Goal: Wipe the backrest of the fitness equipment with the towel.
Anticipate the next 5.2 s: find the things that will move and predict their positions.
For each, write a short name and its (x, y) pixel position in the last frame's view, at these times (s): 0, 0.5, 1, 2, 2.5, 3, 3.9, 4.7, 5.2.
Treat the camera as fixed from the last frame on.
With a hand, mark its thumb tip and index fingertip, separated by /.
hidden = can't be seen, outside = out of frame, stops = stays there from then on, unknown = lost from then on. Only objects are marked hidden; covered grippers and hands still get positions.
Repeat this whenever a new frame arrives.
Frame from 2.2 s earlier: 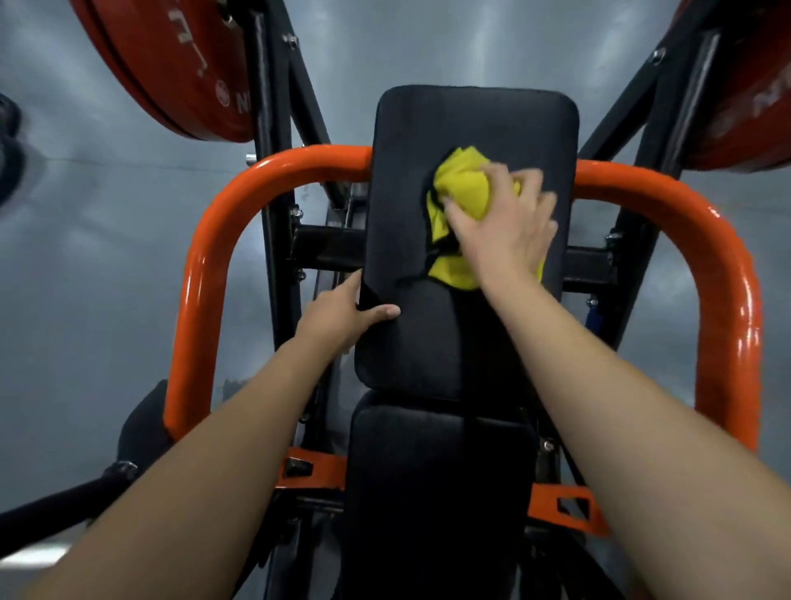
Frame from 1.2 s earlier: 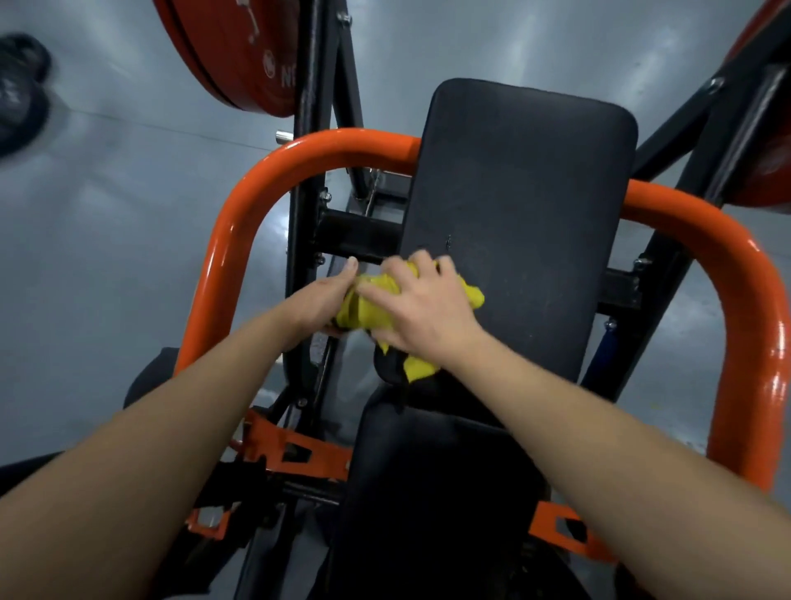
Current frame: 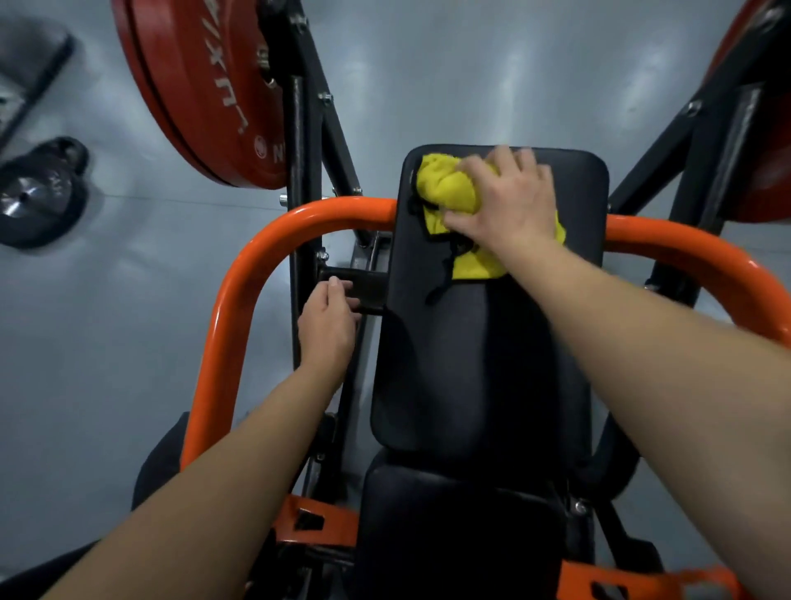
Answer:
yellow towel with black trim: (462, 210) (457, 145) (440, 270) (483, 319) (449, 311) (422, 167) (404, 268) (517, 406) (553, 188)
left hand: (332, 278)/(354, 286) (364, 279)/(384, 297) (364, 281)/(376, 297) (373, 270)/(394, 291) (384, 273)/(382, 252) (428, 374)/(386, 272) (312, 357)/(330, 338) (399, 290)/(392, 292) (376, 212)/(376, 235)
right hand: (448, 215)/(467, 174) (430, 114)/(455, 99) (417, 290)/(431, 258) (479, 306)/(503, 295) (433, 328)/(443, 283) (398, 148)/(426, 132) (404, 282)/(407, 233) (519, 421)/(543, 385) (551, 165)/(591, 150)

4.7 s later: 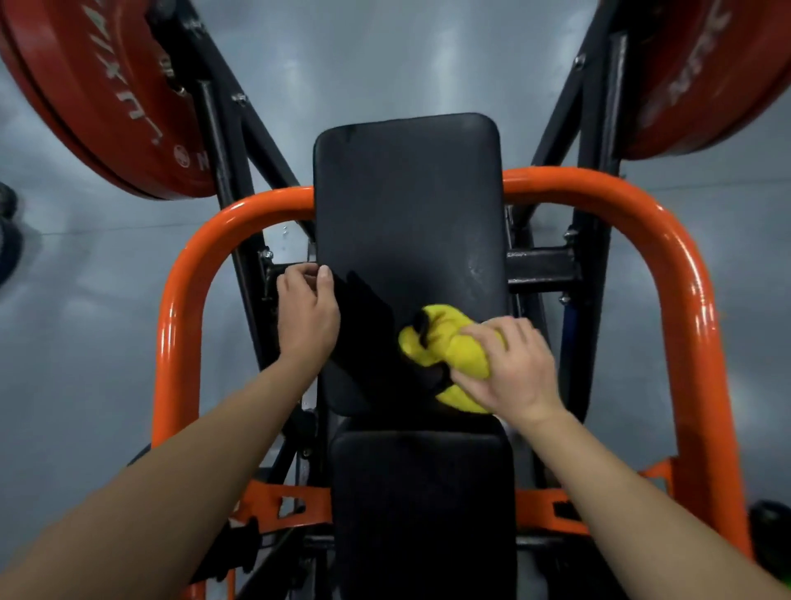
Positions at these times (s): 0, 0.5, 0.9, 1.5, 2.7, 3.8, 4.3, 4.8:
yellow towel with black trim: (450, 353) (450, 150) (338, 130) (461, 113) (459, 287) (447, 179) (446, 304) (462, 181)
left hand: (323, 266)/(320, 270) (294, 198)/(304, 222) (294, 208)/(306, 229) (297, 205)/(308, 228) (373, 308)/(360, 224) (372, 305)/(352, 197) (370, 310)/(348, 198) (367, 313)/(353, 213)
right hand: (454, 366)/(469, 329) (442, 129)/(476, 110) (296, 113)/(313, 89) (460, 94)/(488, 78) (445, 287)/(476, 268) (434, 160)/(473, 144) (438, 305)/(467, 293) (464, 171)/(493, 134)

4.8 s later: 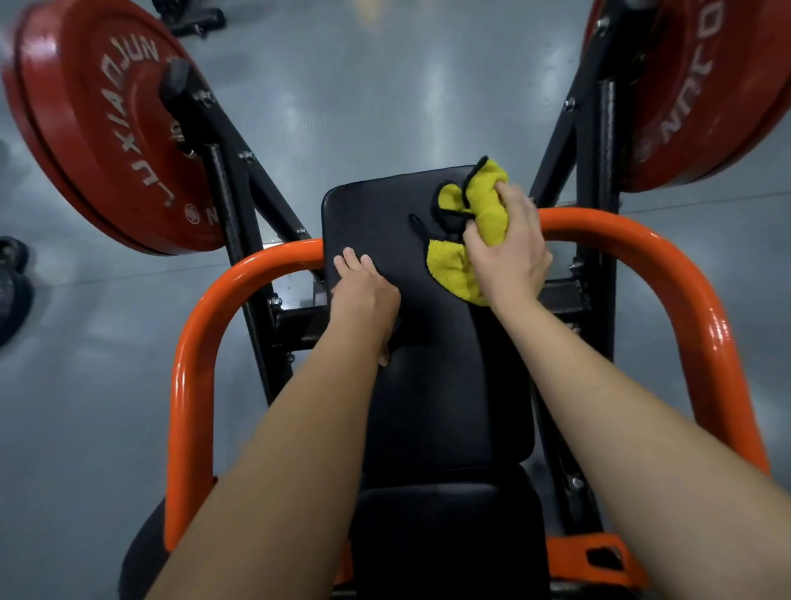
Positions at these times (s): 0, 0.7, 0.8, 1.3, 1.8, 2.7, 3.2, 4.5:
yellow towel with black trim: (470, 233) (540, 422) (542, 388) (504, 262) (544, 443) (446, 351) (447, 253) (533, 293)
left hand: (382, 365)/(363, 265) (383, 366)/(361, 278) (385, 367)/(363, 271) (385, 367)/(358, 254) (386, 368)/(358, 253) (387, 362)/(360, 252) (379, 240)/(375, 231) (444, 175)/(420, 185)
right hand: (472, 224)/(497, 187) (545, 384)/(542, 389) (541, 345)/(541, 343) (518, 230)/(523, 232) (552, 420)/(551, 410) (443, 366)/(450, 338) (425, 276)/(457, 228) (532, 284)/(532, 278)

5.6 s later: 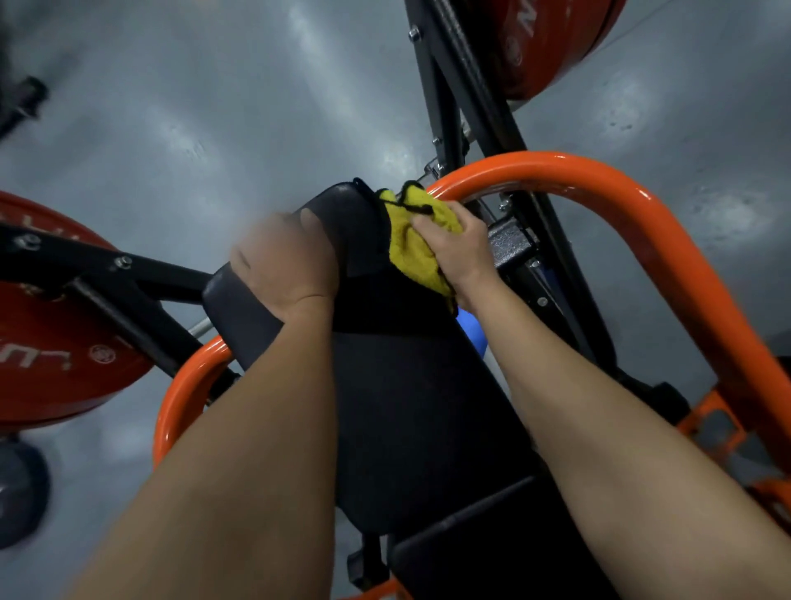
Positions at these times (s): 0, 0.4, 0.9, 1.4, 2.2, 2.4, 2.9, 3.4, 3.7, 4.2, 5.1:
yellow towel with black trim: (414, 238) (535, 414) (434, 265) (485, 340) (430, 261) (327, 155) (274, 154) (252, 225) (285, 313) (291, 298) (314, 222)
left hand: (300, 214)/(289, 230) (300, 215)/(288, 230) (297, 214)/(285, 228) (299, 215)/(289, 229) (300, 216)/(291, 233) (300, 219)/(291, 237) (310, 217)/(243, 191) (282, 277)/(196, 208) (294, 308)/(252, 274) (321, 308)/(267, 239) (329, 189)/(314, 166)
right hand: (413, 219)/(417, 216) (527, 399)/(524, 396) (428, 245)/(433, 249) (478, 322)/(481, 318) (421, 235)/(434, 235) (297, 132)/(320, 120) (249, 163)/(266, 129) (229, 161)/(225, 168) (311, 198)/(333, 176) (345, 206)/(381, 210) (352, 212)/(388, 210)

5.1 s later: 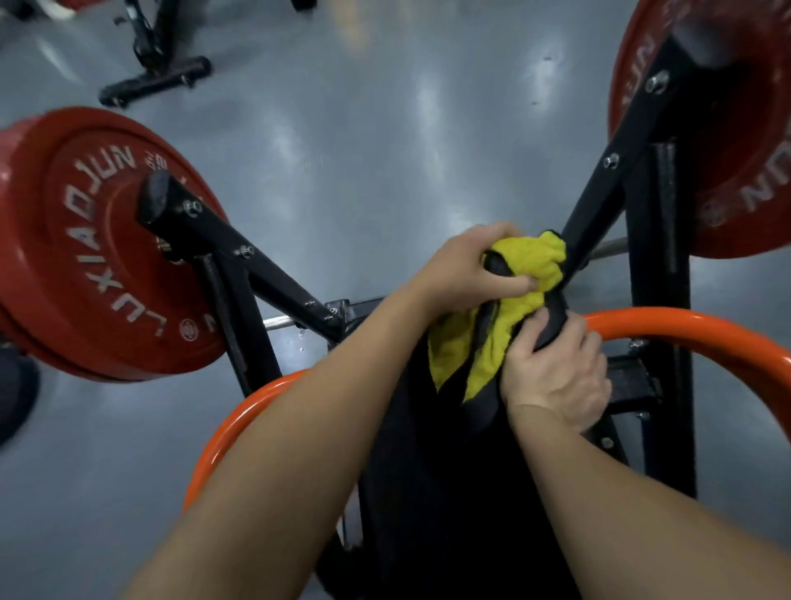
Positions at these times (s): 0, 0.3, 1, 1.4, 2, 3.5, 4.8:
yellow towel with black trim: (494, 309) (426, 317) (413, 318) (555, 286) (379, 315) (426, 322) (313, 362)
left hand: (528, 287)/(520, 259) (476, 277)/(462, 276) (439, 275)/(438, 272) (584, 259)/(571, 256) (390, 274)/(395, 275) (449, 271)/(431, 250) (272, 329)/(264, 332)
right hand: (540, 317)/(563, 323) (539, 314)/(557, 327) (543, 314)/(562, 325) (538, 332)/(556, 327) (550, 318)/(564, 324) (553, 312)/(573, 323) (421, 337)/(480, 294)

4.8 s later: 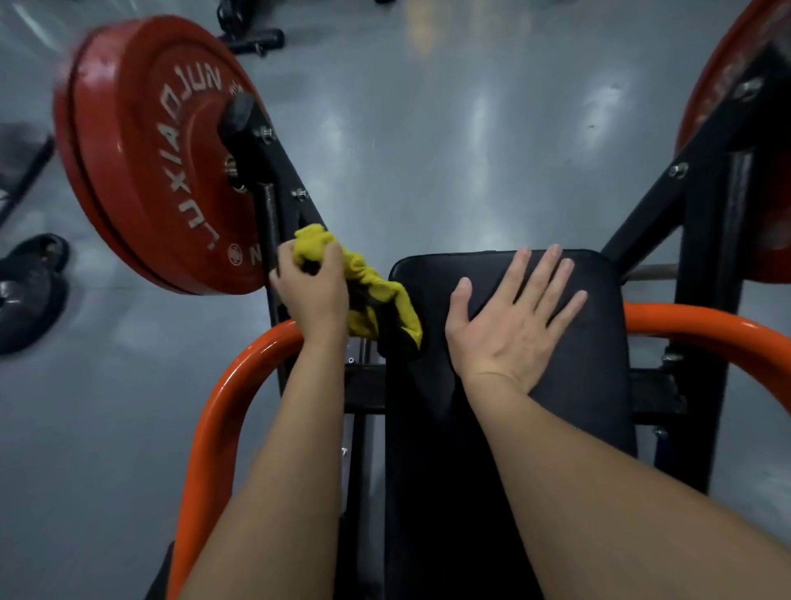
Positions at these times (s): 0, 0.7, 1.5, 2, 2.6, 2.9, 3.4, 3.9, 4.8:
yellow towel with black trim: (361, 291) (395, 320) (396, 334) (392, 468) (392, 372) (403, 287) (388, 468) (378, 497) (394, 410)
left hand: (332, 247)/(321, 252) (400, 290)/(379, 271) (384, 266)/(373, 286) (377, 418)/(383, 412) (365, 305)/(366, 320) (401, 220)/(387, 238) (374, 428)/(381, 432) (369, 426)/(375, 433) (366, 391)/(376, 386)
right hand: (473, 283)/(539, 252) (467, 284)/(520, 248) (422, 315)/(420, 266) (417, 321)/(419, 269) (424, 315)/(420, 266) (421, 314)/(424, 265) stops

